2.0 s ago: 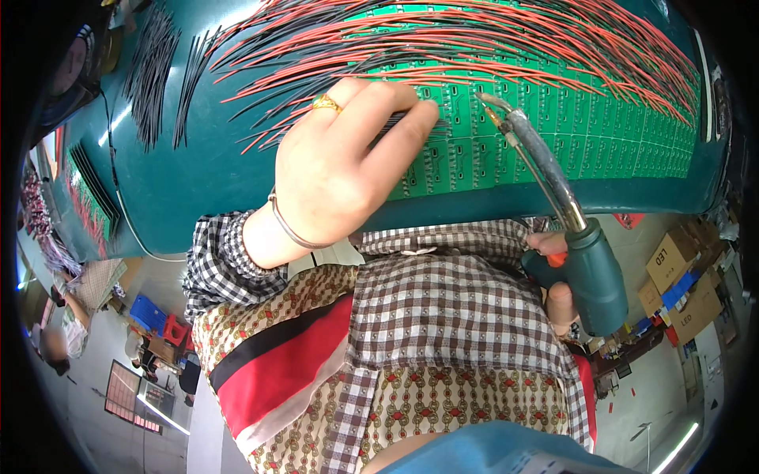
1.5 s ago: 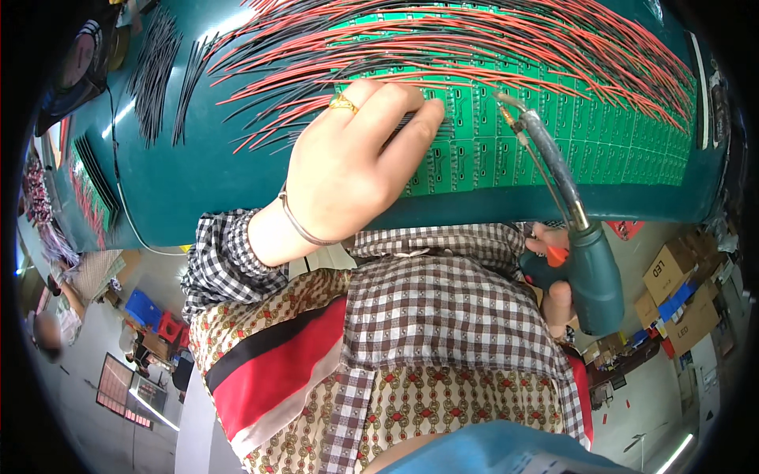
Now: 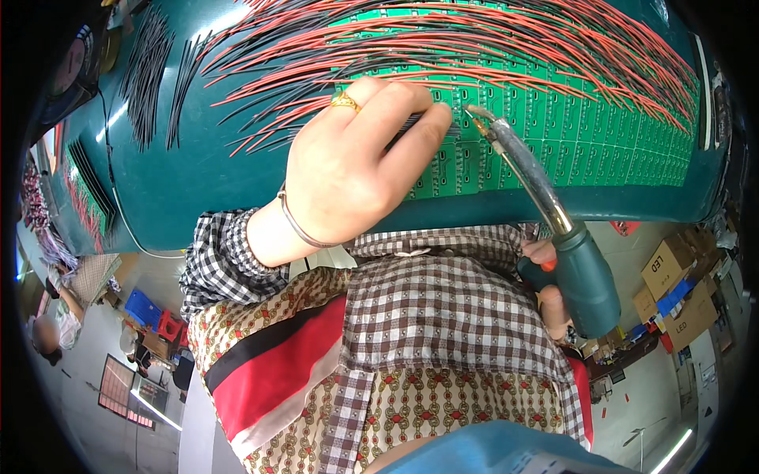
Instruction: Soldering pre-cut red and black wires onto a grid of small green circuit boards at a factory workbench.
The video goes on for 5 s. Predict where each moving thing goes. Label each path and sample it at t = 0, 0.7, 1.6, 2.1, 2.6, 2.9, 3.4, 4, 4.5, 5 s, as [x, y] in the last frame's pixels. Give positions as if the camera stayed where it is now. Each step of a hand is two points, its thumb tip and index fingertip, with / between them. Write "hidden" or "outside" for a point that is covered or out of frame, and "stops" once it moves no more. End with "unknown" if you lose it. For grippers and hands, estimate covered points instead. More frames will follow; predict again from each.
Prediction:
teal soldering gun: [570, 243] [573, 244] [576, 245] [589, 243] [582, 244] [590, 242] [582, 232] [584, 235] [581, 244] [570, 244]
bunch of short black wires: [410, 123] [410, 124] [408, 122] [416, 121] [422, 113] [305, 103] [200, 158] [415, 117] [417, 119] [420, 124]
left hand: [403, 134]/[443, 107] [402, 135]/[443, 106] [400, 132]/[442, 106] [402, 143]/[455, 102] [392, 116]/[437, 73] [314, 102]/[319, 27] [176, 182]/[187, 137] [397, 142]/[441, 100] [411, 135]/[456, 95] [410, 140]/[452, 107]
right hand: [540, 298]/[538, 247] [537, 309]/[539, 251] [534, 306]/[541, 248] [547, 304]/[556, 234] [540, 299]/[546, 232] [559, 299]/[558, 219] [557, 289]/[546, 219] [544, 297]/[549, 224] [538, 298]/[551, 229] [523, 298]/[546, 238]

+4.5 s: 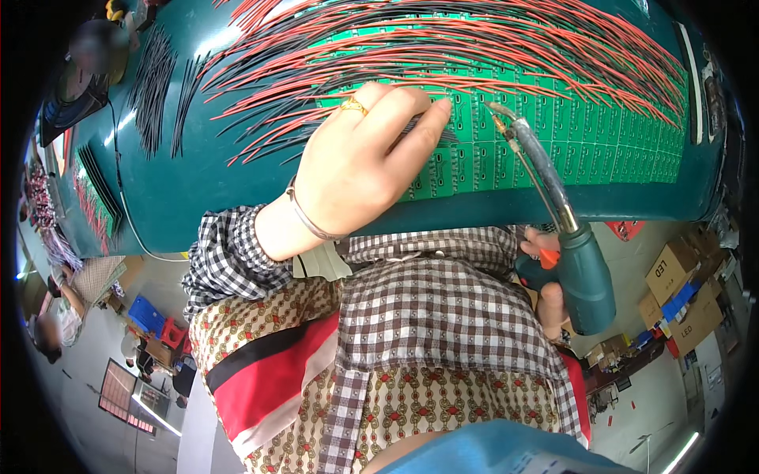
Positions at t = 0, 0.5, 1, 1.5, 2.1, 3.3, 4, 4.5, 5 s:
right hand: [533, 297]/[546, 231] [520, 299]/[541, 240] [522, 294]/[533, 246] [513, 294]/[535, 241] [527, 302]/[540, 249] [514, 302]/[541, 237] [515, 296]/[541, 238] [522, 299]/[536, 254] [520, 296]/[534, 252]

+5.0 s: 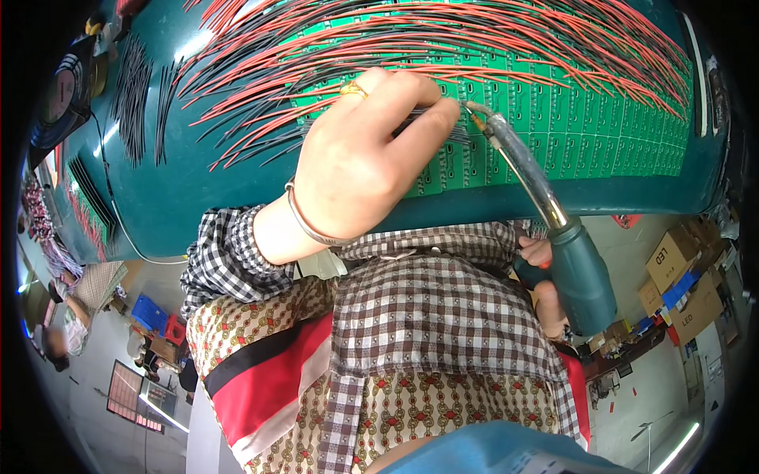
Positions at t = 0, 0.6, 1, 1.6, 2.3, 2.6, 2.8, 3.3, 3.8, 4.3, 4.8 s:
teal soldering gun: [565, 238] [578, 242] [592, 236] [592, 237] [582, 242] [577, 246] [572, 244] [565, 238] [565, 241] [564, 240] [573, 243]
bunch of short black wires: [410, 120] [405, 119] [349, 55] [385, 87] [417, 119] [414, 126] [414, 123] stops
left hand: [409, 130]/[452, 106] [404, 128]/[448, 104] [353, 84]/[378, 38] [337, 14]/outside [415, 133]/[447, 96] [408, 128]/[454, 103] [409, 127]/[451, 105] [413, 130]/[455, 105] [411, 128]/[457, 104] [418, 138]/[450, 107] [418, 137]/[449, 106]
right hand: [520, 292]/[534, 246] [536, 306]/[542, 255] [566, 302]/[551, 245] [568, 291]/[554, 240] [542, 306]/[549, 235] [531, 300]/[542, 241] [529, 302]/[540, 245] [516, 292]/[541, 239] [510, 295]/[531, 246] [512, 295]/[533, 246] [518, 299]/[534, 255]

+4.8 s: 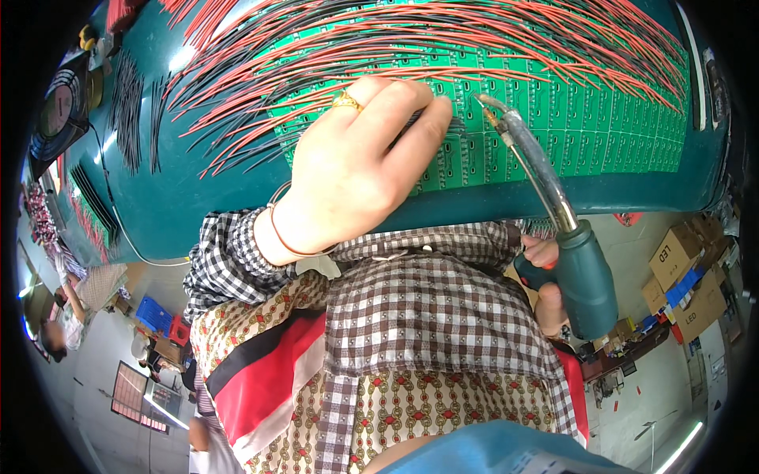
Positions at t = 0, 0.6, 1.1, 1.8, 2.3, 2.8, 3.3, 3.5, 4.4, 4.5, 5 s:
bunch of short black wires: [413, 120] [425, 115] [397, 119] [405, 126] [406, 125] [403, 126] [413, 120] [410, 119] [416, 120] stops
green circuit board panel with wires: [461, 94] [461, 94] [445, 92] [439, 98] [439, 98] [439, 98] [430, 92] [426, 91] stops
left hand: [411, 134]/[442, 102] [406, 127]/[459, 95] [393, 119]/[439, 96] [406, 143]/[436, 102] [407, 142]/[436, 102] [405, 144]/[433, 101] [412, 139]/[448, 91] [412, 139]/[445, 92] [408, 127]/[452, 100] stops
right hand: [517, 298]/[534, 253] [547, 301]/[551, 229] [534, 307]/[538, 239] [503, 295]/[522, 250] [494, 298]/[517, 251] [532, 307]/[536, 250] [540, 305]/[542, 233] [533, 304]/[542, 236] [507, 295]/[523, 247] [505, 295]/[522, 248] [511, 293]/[530, 246]

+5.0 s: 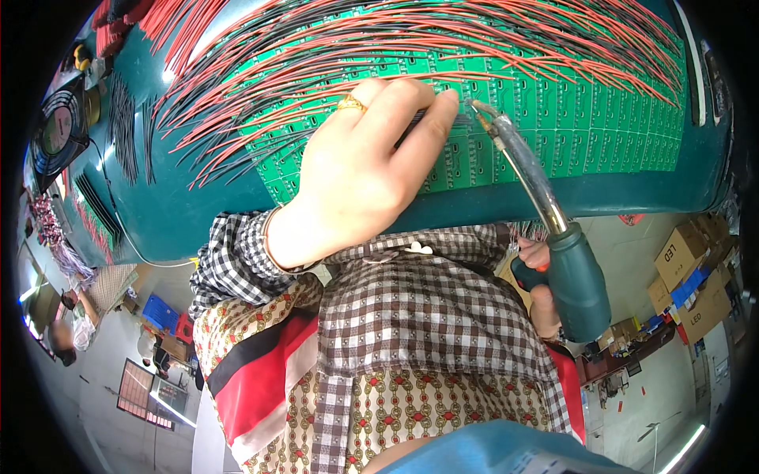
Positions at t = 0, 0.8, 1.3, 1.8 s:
teal soldering gun: [565, 243] [576, 246] [586, 247] [612, 204]
green circuit board panel with wires: [420, 96] [420, 96] [420, 90] [407, 83]
left hand: [408, 123]/[451, 97] [402, 125]/[448, 96] [419, 134]/[458, 89] [446, 133]/[458, 98]
right hand: [512, 293]/[532, 245] [531, 309]/[539, 254] [550, 298]/[551, 227] [588, 232]/[602, 182]

